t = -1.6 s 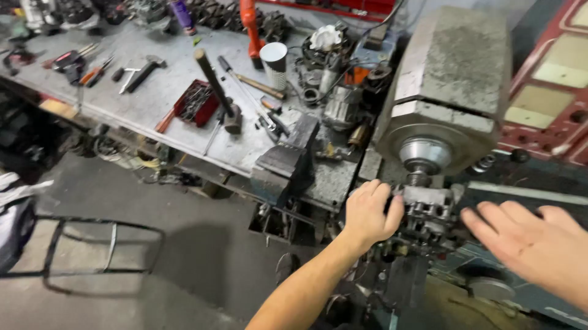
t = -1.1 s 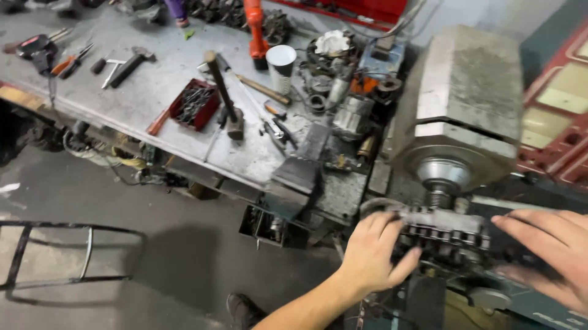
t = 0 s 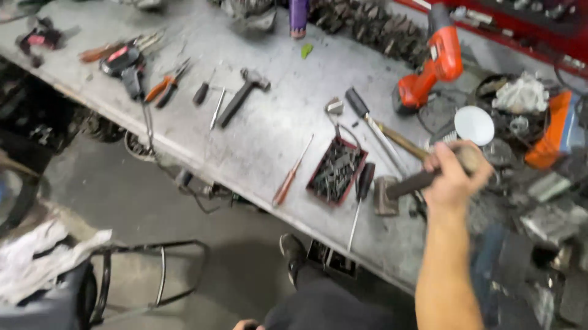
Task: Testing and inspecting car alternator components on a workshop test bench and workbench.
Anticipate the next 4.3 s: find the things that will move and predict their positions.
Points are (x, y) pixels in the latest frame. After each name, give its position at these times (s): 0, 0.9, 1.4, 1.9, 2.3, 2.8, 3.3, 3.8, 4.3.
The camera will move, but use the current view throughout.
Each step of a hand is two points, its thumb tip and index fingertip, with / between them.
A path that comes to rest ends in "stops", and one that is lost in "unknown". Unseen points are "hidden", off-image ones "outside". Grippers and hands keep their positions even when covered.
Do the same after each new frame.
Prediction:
short sledgehammer with wooden handle: (418, 182) (336, 26) (357, 30) (363, 25) stops
small shiny metal part: (334, 107) (334, 107) (334, 107) (334, 107) (339, 98) (333, 92) (273, 249) (273, 241) (285, 260)
long torque wrench with black grip: (383, 144) (383, 144) (383, 144) (383, 144) (383, 144) (383, 144) (383, 144) (389, 155) (407, 166)
left hand: (263, 324)/(259, 322) (258, 283)/(258, 285) (277, 269)/(276, 273) unknown
right hand: (440, 146)/(450, 152) (329, 0)/(346, 4) (350, 34)/(375, 14) (326, 117)/(331, 102) (332, 112)/(339, 87) (320, 106)/(332, 83) (330, 194)/(333, 149) (399, 170)/(406, 172) (417, 177)/(425, 188)

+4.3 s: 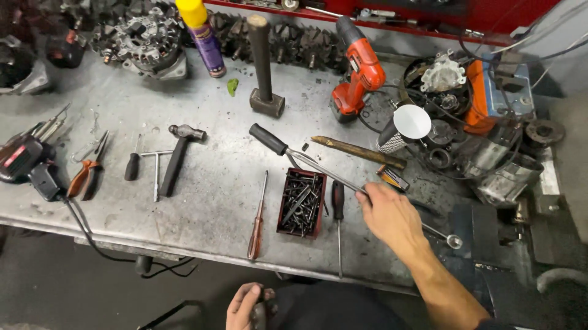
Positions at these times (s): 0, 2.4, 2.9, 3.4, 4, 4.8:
long torque wrench with black grip: (347, 184) outside outside outside hidden hidden

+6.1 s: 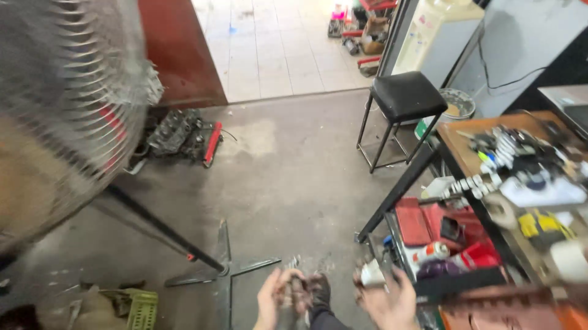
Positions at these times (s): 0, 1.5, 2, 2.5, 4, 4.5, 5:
small shiny metal part: (372, 273) (269, 30) (231, 78) (225, 108) (227, 257) outside hidden
long torque wrench with black grip: (292, 303) (282, 77) (264, 99) (264, 124) (284, 228) outside outside
left hand: (279, 268)/(303, 280) (275, 72)/(273, 72) (254, 98)/(254, 99) (253, 124)/(253, 124) (272, 239)/(275, 240) outside outside
right hand: (393, 268)/(369, 260) (264, 24)/(265, 33) (224, 74)/(231, 84) (219, 104)/(223, 114) (219, 260)/(229, 259) outside outside

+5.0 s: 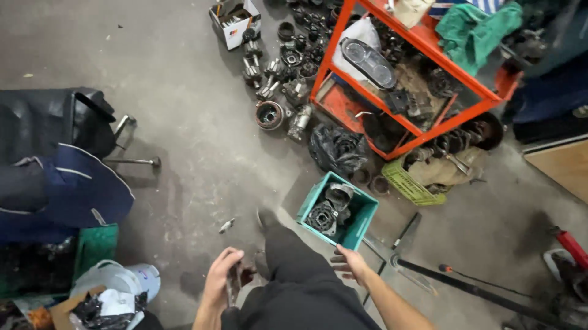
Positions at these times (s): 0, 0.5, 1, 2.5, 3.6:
long torque wrench with black grip: (230, 280) (120, 134) outside outside outside
left hand: (240, 253)/(235, 259) (153, 108)/(160, 127) outside outside outside
right hand: (337, 241)/(332, 249) (225, 137)/(223, 104) (129, 27)/(146, 26) outside outside

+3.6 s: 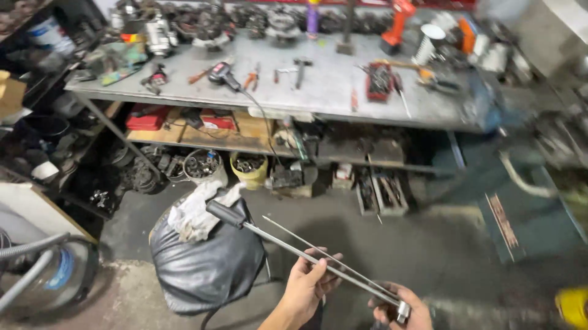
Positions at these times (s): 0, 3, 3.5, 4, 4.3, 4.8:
long torque wrench with black grip: (308, 258) outside outside outside stops
left hand: (324, 261)/(325, 252) outside outside outside outside outside

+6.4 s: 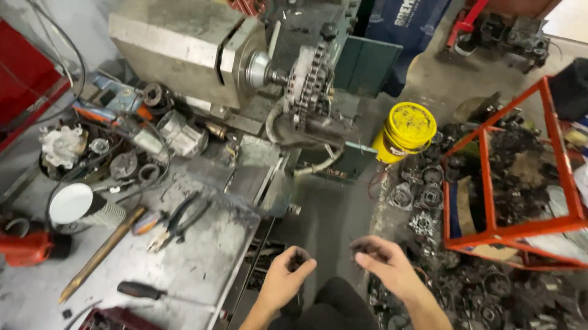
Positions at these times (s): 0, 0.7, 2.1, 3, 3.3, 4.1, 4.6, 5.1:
black connector with thin wire: hidden (337, 122) (336, 101) (323, 118) (319, 118) (384, 68) (316, 14) hidden
left hand: (314, 260)/(308, 265) (341, 110)/(328, 114) (331, 150)/(329, 154) (315, 116)/(315, 132) (313, 120)/(313, 135) (337, 129)/(342, 136) (357, 123)/(364, 127) (349, 103)/(352, 111)
right hand: (356, 254)/(351, 248) (338, 121)/(338, 121) (329, 109)/(346, 104) (328, 121)/(332, 115) (328, 116)/(332, 112) (386, 61)/(380, 77) (313, 6)/(315, 22) (286, 22)/(296, 30)

